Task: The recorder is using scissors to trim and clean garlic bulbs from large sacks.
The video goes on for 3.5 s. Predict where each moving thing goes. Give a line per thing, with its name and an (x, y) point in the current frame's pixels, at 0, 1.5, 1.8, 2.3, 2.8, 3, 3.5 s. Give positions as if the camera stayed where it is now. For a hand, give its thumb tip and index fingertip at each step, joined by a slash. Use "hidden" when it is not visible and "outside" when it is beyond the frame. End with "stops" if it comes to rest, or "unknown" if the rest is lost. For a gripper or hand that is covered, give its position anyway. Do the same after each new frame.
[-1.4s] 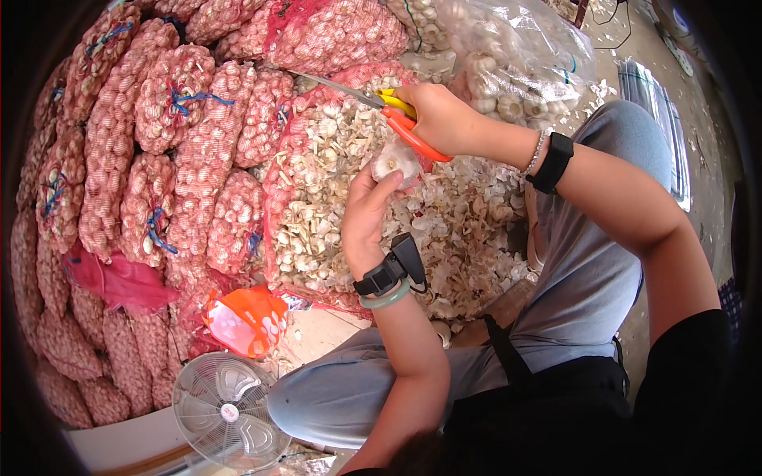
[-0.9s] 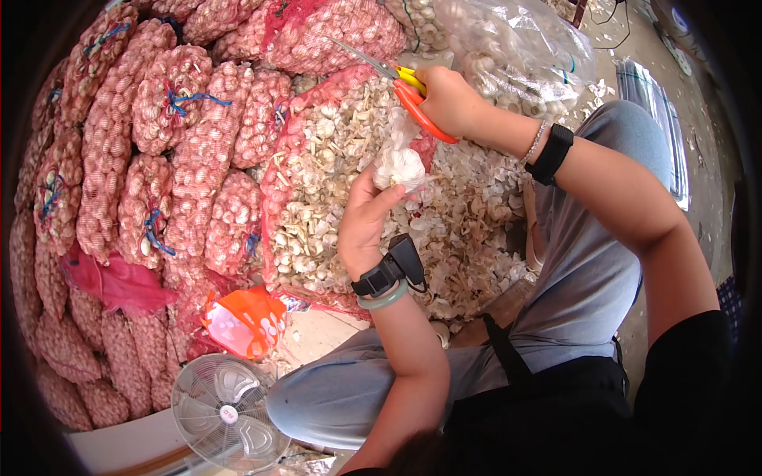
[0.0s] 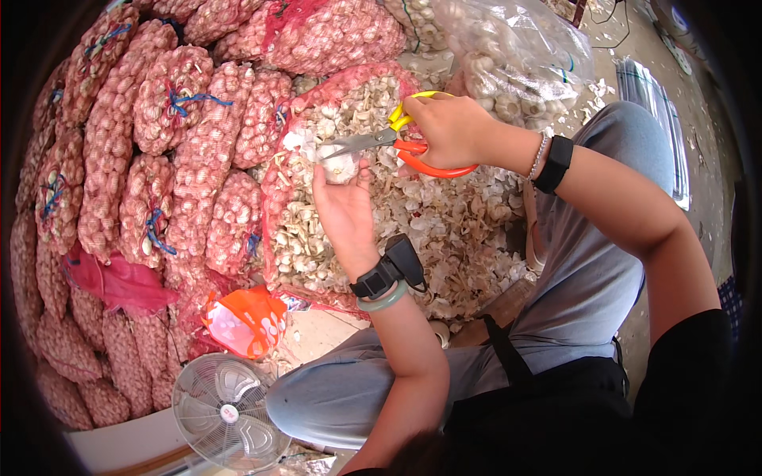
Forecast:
orange and yellow scissors: (393, 137) (399, 139) (389, 118) (387, 123) (399, 104) (388, 123) (390, 126)
white garlic bulb: (339, 164) (333, 176) (353, 167) (387, 164) stops
left hand: (317, 166)/(323, 148) (301, 180)/(316, 160) (318, 169)/(339, 149) (365, 153)/(375, 145) (359, 158)/(374, 150) (361, 156)/(373, 151) (371, 154)/(385, 149)
right hand: (402, 165)/(417, 112) (399, 163)/(435, 145) (388, 150)/(416, 127) (394, 142)/(400, 123) (398, 135)/(403, 112) (392, 157)/(397, 127) (396, 150)/(396, 125)

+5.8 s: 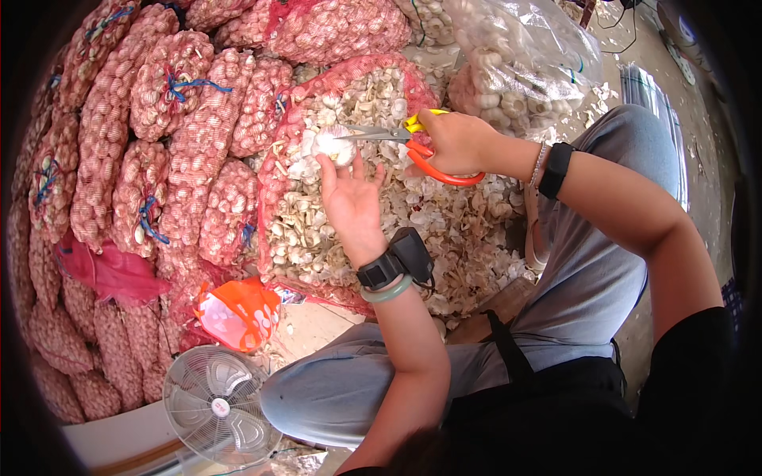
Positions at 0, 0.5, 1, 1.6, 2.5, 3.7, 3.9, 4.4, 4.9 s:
white garlic bulb: (336, 146) (330, 151) (353, 147) (334, 155) (343, 157) (341, 150) (340, 152) (345, 148) (328, 152)
left hand: (315, 159)/(326, 148) (311, 163)/(320, 148) (331, 157)/(340, 144) (310, 167)/(320, 152) (326, 169)/(327, 151) (329, 162)/(335, 151) (328, 167)/(333, 154) (328, 163)/(336, 150) (318, 167)/(325, 152)
right hand: (410, 168)/(430, 127) (404, 166)/(434, 148) (400, 160)/(440, 161) (408, 165)/(423, 108) (401, 172)/(434, 150) (403, 173)/(437, 149) (403, 169)/(430, 158) (398, 165)/(446, 170) (399, 177)/(436, 143)

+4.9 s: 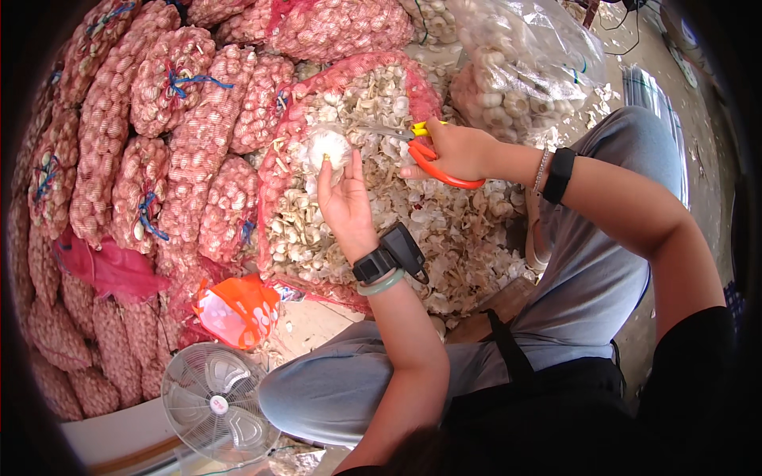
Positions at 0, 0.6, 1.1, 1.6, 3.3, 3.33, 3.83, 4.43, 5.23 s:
orange and yellow scissors: (411, 136) (413, 141) (420, 154) (419, 158) (419, 144) (418, 144) (424, 147) (417, 122) (415, 132)
white garlic bulb: (330, 149) (344, 140) (351, 146) (360, 146) (351, 150) (351, 151) (357, 146) (349, 151) (358, 151)
left hand: (319, 164)/(326, 149) (339, 156)/(341, 147) (346, 166)/(345, 156) (359, 161)/(355, 156) (369, 155)/(325, 146) (369, 155)/(325, 145) (373, 156)/(327, 142) (363, 157)/(332, 156) (376, 159)/(341, 151)
right hand: (401, 175)/(438, 141) (408, 169)/(444, 157) (405, 171)/(447, 175) (408, 168)/(459, 180) (417, 178)/(439, 139) (416, 178)/(441, 141) (412, 165)/(453, 162) (417, 153)/(431, 108) (418, 163)/(433, 123)

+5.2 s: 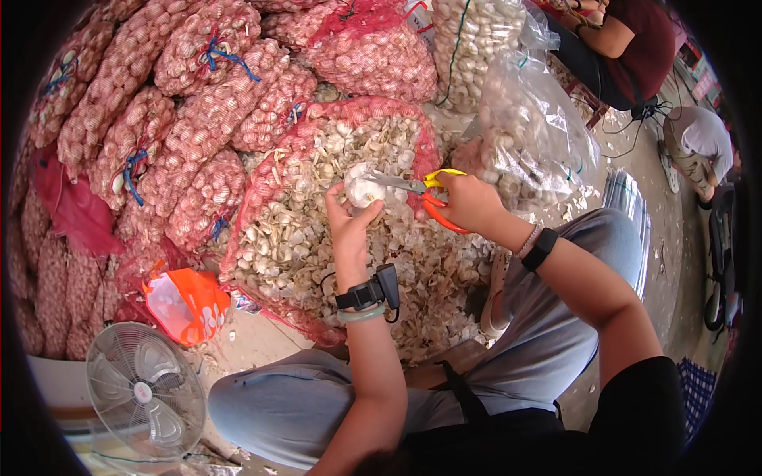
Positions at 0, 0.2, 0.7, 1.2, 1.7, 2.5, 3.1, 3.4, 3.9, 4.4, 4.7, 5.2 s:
orange and yellow scissors: (421, 188) (421, 189) (427, 172) (437, 162) (448, 152) (440, 160) (442, 161) (440, 161) (438, 164) (438, 164) stops
white garlic bulb: (364, 188) (364, 189) (376, 188) (409, 190) (411, 191) (411, 190) (414, 194) (413, 196) (411, 197) (411, 199) (416, 190) (417, 192)
left hand: (379, 202)/(348, 183) (378, 202)/(347, 184) (388, 203)/(357, 183) (424, 211)/(394, 181) (421, 211)/(393, 179) (409, 194)/(398, 186) (393, 182)/(399, 189) (385, 182)/(390, 187) (392, 188)/(389, 193) (382, 187)/(372, 185) (412, 196)/(401, 177) (432, 206)/(411, 169)
right hand: (418, 216)/(438, 185) (419, 213)/(440, 193) (418, 195)/(437, 189) (425, 180)/(436, 168) (439, 164)/(452, 165) (419, 190)/(432, 180) (420, 190)/(429, 184) (418, 193)/(424, 184) (417, 199)/(421, 184) (416, 199)/(420, 186) (420, 193)/(424, 182) (420, 184)/(430, 176)

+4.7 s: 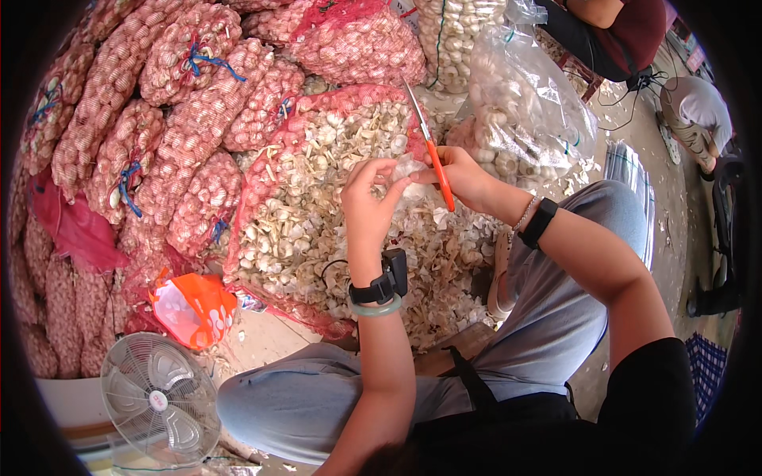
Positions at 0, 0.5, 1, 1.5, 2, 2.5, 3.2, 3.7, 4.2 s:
orange and yellow scissors: (430, 144) (433, 142) (413, 155) (411, 173) (413, 173) (416, 177) (417, 151) (426, 150) (422, 157)
white garlic bulb: (408, 175) (409, 176) (373, 174) (353, 180) (354, 180) (354, 176) (365, 186) (380, 187) (396, 184)
left hand: (404, 181)/(391, 163) (426, 190)/(402, 153) (392, 178)/(358, 157) (375, 180)/(330, 169) (374, 182)/(337, 170) (376, 179)/(338, 166) (355, 176)/(351, 167) (361, 173)/(378, 162) (379, 173)/(386, 165)
right hand: (412, 177)/(416, 166) (412, 168)/(422, 159) (413, 177)/(428, 154) (414, 197)/(436, 156) (415, 191)/(437, 175) (414, 196)/(440, 187) (402, 173)/(423, 174) (409, 175)/(426, 165) (411, 181)/(422, 152)

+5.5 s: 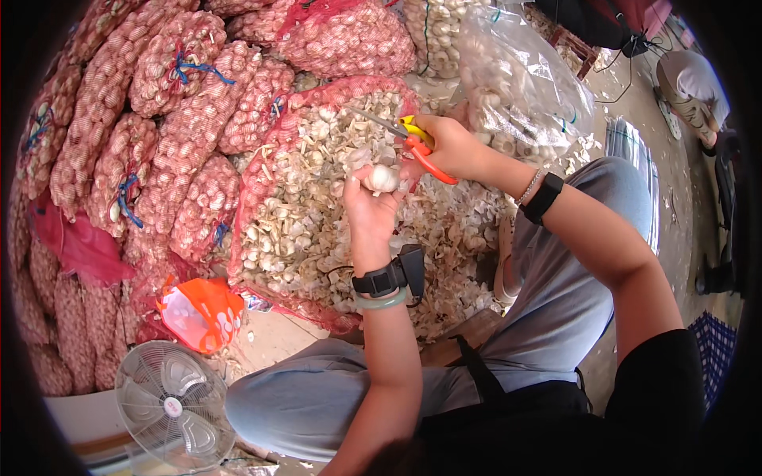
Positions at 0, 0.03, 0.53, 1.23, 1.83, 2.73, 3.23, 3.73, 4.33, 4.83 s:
orange and yellow scissors: (406, 137) (404, 138) (404, 148) (432, 95) (410, 121) (410, 116) (408, 120) (412, 131) (407, 140) (401, 145)
white garlic bulb: (382, 180) (384, 179) (397, 176) (381, 171) (387, 178) (405, 170) (400, 174) (384, 179) (401, 191) (401, 183)
left hand: (362, 167)/(374, 161) (364, 167)/(377, 160) (376, 160)/(392, 156) (347, 164)/(366, 161) (360, 169)/(380, 160) (389, 161)/(388, 145) (381, 160)/(378, 150) (359, 169)/(382, 159) (375, 164)/(405, 160) (374, 163)/(399, 157)
right hand: (405, 167)/(414, 143) (403, 168)/(413, 144) (404, 159)/(405, 144) (419, 140)/(417, 119) (400, 172)/(403, 152) (405, 141)/(421, 142) (407, 146)/(419, 136) (405, 164)/(416, 143) (405, 171)/(409, 153) (405, 158)/(411, 146)

